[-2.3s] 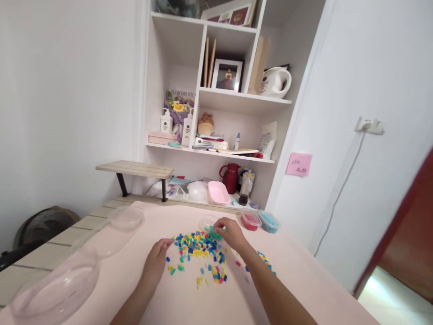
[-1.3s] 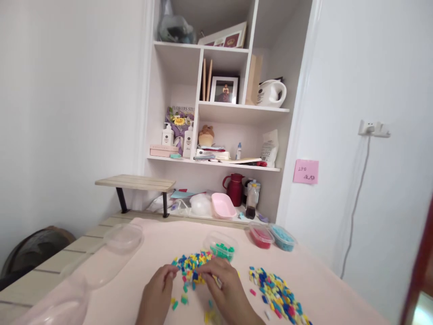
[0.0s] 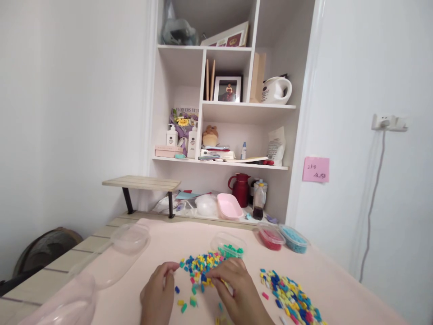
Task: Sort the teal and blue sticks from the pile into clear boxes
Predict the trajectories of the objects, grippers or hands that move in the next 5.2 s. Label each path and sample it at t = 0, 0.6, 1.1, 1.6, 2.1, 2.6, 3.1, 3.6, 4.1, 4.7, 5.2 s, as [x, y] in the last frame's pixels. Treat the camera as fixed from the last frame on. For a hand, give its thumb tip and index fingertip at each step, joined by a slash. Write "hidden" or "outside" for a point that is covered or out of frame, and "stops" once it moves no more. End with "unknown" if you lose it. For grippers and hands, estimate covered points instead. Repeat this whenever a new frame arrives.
small teal stick: [194, 302] [194, 302] [194, 302] [194, 302] [194, 302] [194, 302] [190, 316] stops
left hand: [170, 273]/[177, 271] [166, 275]/[175, 269] [174, 290]/[183, 265] [174, 287]/[180, 262] [174, 282]/[181, 263] [176, 282]/[183, 265] [177, 285]/[183, 267] [177, 284]/[185, 270] [177, 285]/[186, 270] stops
right hand: [214, 277]/[206, 283] [212, 282]/[204, 287] [214, 289]/[196, 291] [201, 318]/[189, 299] [202, 316]/[189, 305] outside/[189, 313] [191, 324]/[190, 315] [195, 315]/[190, 318] [197, 317]/[192, 318] stops

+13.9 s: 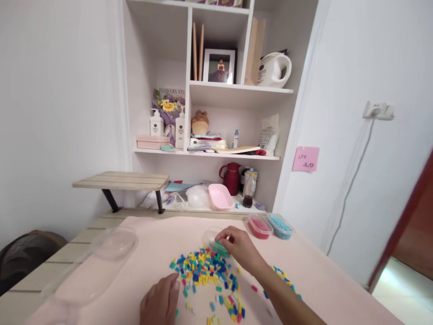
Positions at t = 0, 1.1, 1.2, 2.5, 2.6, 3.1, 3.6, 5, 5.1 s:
right hand: [224, 242]/[217, 244] [219, 290]/[220, 295] [220, 291]/[218, 296] [192, 266]/[182, 269] [188, 275]/[177, 278] [191, 271]/[185, 278] [197, 263]/[195, 273] [193, 265]/[183, 268] [192, 274]/[183, 276]

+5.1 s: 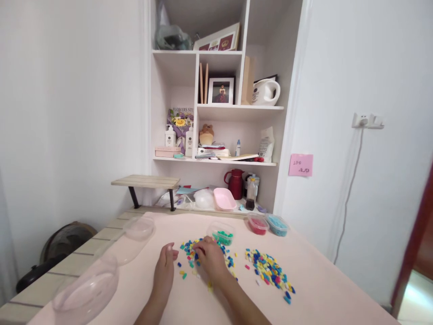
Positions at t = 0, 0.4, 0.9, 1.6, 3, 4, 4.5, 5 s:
small teal stick: [185, 275] [185, 275] [188, 278] [225, 221] hidden hidden hidden hidden
left hand: [171, 244]/[174, 246] [170, 244]/[174, 247] [173, 249]/[177, 246] [181, 260]/[187, 250] [179, 259]/[185, 252] [180, 258]/[186, 253] stops
right hand: [199, 250]/[191, 252] [190, 273]/[184, 274] [192, 273]/[188, 275] [226, 223]/[220, 222] [202, 259]/[201, 260] [228, 226]/[225, 225] [226, 246]/[220, 245] [216, 254]/[207, 249]

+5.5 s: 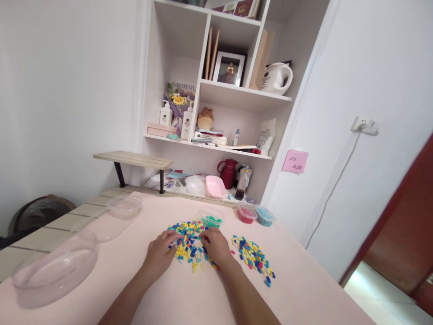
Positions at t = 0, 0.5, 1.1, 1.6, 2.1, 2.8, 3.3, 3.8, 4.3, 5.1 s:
right hand: [205, 240]/[199, 239] [203, 241]/[199, 240] [219, 211]/[216, 210] [220, 230]/[217, 234] [216, 236]/[211, 236] [219, 220]/[216, 221] [214, 224]/[209, 223] [205, 235]/[202, 225] [214, 230]/[207, 226] [213, 239]/[205, 235]

